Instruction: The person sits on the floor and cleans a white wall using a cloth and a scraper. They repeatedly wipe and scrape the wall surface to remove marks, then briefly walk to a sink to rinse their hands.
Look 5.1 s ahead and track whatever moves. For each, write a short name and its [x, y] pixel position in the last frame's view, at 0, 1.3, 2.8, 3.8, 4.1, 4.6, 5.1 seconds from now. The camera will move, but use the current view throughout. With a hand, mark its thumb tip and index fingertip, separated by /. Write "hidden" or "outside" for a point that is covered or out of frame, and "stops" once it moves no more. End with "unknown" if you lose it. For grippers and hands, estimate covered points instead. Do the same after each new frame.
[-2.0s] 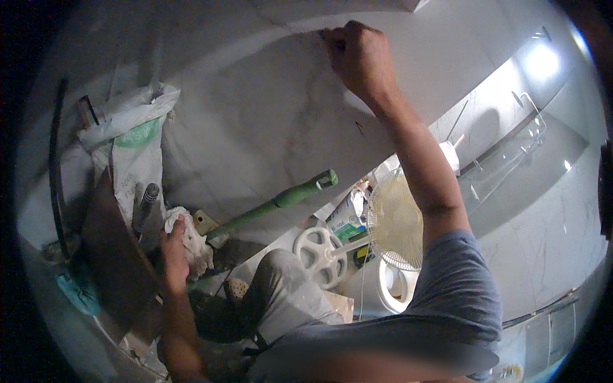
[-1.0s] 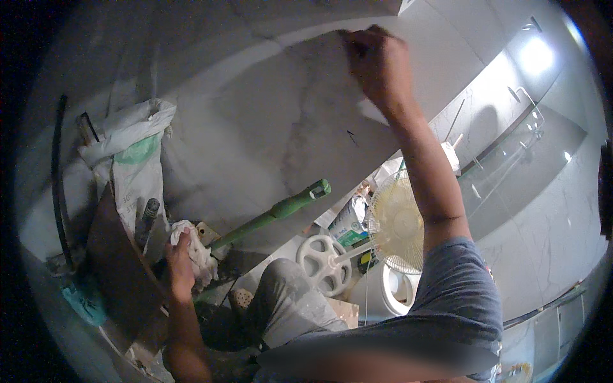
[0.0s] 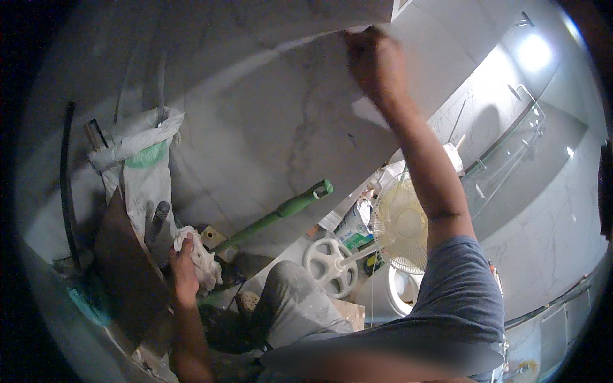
white cloth: [202, 260] [201, 261] [198, 312] [299, 46] [286, 44] [310, 50] [337, 38]
small scraper blade: [347, 34] [311, 72] [349, 138] hidden hidden hidden hidden
left hand: [186, 236]/[188, 233] [188, 238]/[189, 235] [173, 314]/[165, 294] [307, 23]/[298, 16] [285, 20]/[280, 11] [310, 26]/[302, 22] [347, 50]/[320, 27]
right hand: [349, 47]/[343, 42] [332, 80]/[314, 72] [352, 137]/[344, 139] [288, 278]/[287, 271] [293, 275]/[293, 269] stops

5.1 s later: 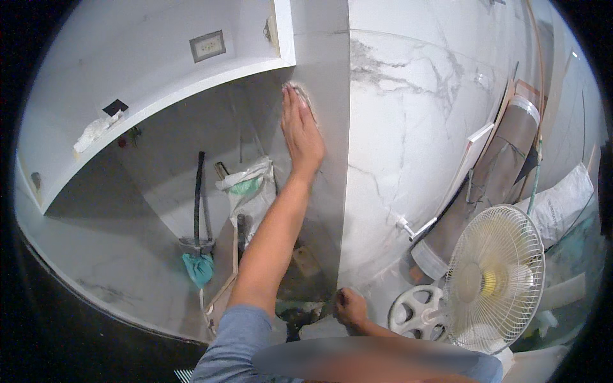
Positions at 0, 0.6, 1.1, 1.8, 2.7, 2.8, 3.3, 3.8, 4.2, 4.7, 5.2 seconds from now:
white cloth: [301, 94] [299, 84] [301, 106] [308, 90] [357, 73] [347, 135] [333, 88] [318, 195] [331, 202] [322, 173] [332, 185]
left hand: [303, 102]/[290, 91] [294, 91]/[287, 79] [291, 90]/[286, 80] [305, 92]/[298, 76] [362, 92]/[338, 54] [359, 157]/[336, 123] [331, 112]/[317, 84] [318, 197]/[313, 189] [341, 210]/[336, 196] [328, 186]/[324, 172] [333, 195]/[331, 181]

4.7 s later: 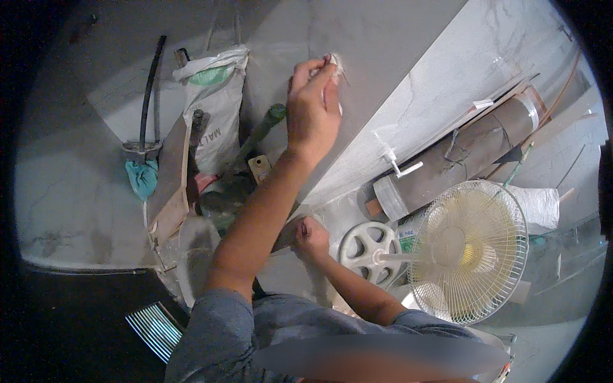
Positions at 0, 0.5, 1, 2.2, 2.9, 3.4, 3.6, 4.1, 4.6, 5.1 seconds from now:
white cloth: [334, 72] [347, 91] [352, 97] [327, 64] [328, 69] [323, 63] [335, 66] [320, 145] [314, 128] [284, 123]
left hand: [338, 90]/[337, 71] [345, 103]/[345, 84] [348, 106]/[352, 88] [322, 60]/[322, 74] [326, 63]/[323, 79] [324, 60]/[323, 76] [331, 60]/[322, 65] [334, 167]/[329, 152] [322, 141]/[316, 131] [265, 113]/[269, 107]

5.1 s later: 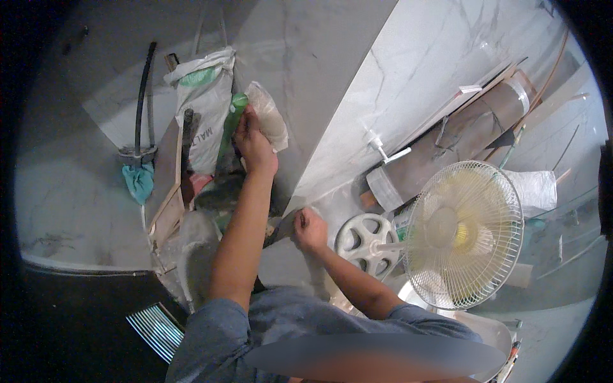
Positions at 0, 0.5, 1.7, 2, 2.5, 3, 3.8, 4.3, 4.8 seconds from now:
white cloth: [268, 115] [292, 99] [303, 58] [306, 59] [304, 55] [302, 63] [315, 86] [309, 71] [314, 67]
left hand: [249, 107]/[254, 101] [286, 94]/[285, 95] [309, 59]/[302, 58] [315, 62]/[306, 60] [313, 61]/[299, 57] [315, 88]/[314, 63] [305, 117]/[322, 80] [301, 99]/[316, 68] [308, 98]/[318, 65]

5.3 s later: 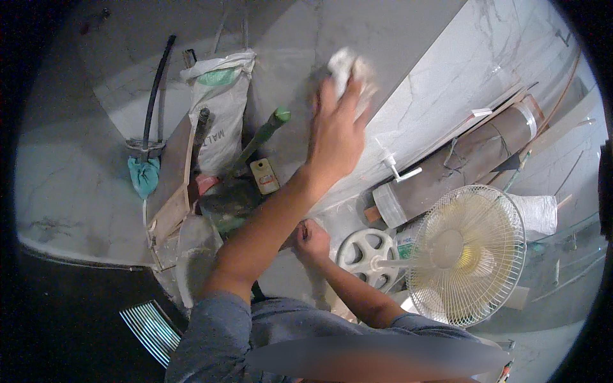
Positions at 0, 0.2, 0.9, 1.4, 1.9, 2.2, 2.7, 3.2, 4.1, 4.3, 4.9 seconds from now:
white cloth: [351, 73] [359, 8] [383, 1] [363, 59] outside hidden [367, 141] [242, 236] stops
small scraper blade: hidden hidden hidden hidden hidden hidden [362, 207] hidden hidden hidden outside
left hand: [363, 105]/[359, 69] [379, 46]/[368, 16] [393, 35]/[379, 7] [377, 90]/[370, 62] [464, 1]/outside unknown
right hand: [300, 227]/[303, 226] [299, 227]/[303, 227] [297, 233]/[299, 225] [297, 233]/[301, 227] [298, 231]/[303, 227] [296, 231]/[300, 225] [361, 208]/[359, 201] unknown

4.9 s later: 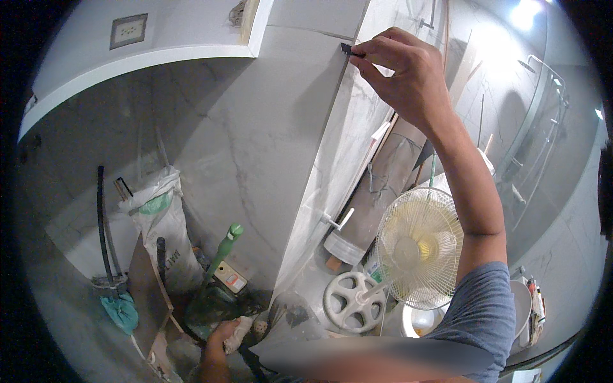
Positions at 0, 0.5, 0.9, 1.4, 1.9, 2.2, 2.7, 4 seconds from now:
small scraper blade: [349, 50] [347, 45] [339, 42] [347, 44] [339, 42] [339, 42] [343, 42] [329, 38]
right hand: [360, 59]/[357, 52] [362, 51]/[354, 42] [353, 47]/[345, 41] [362, 50]/[354, 43] [353, 48]/[346, 42] [350, 50]/[342, 40] [356, 50]/[350, 41] [344, 45]/[336, 37]

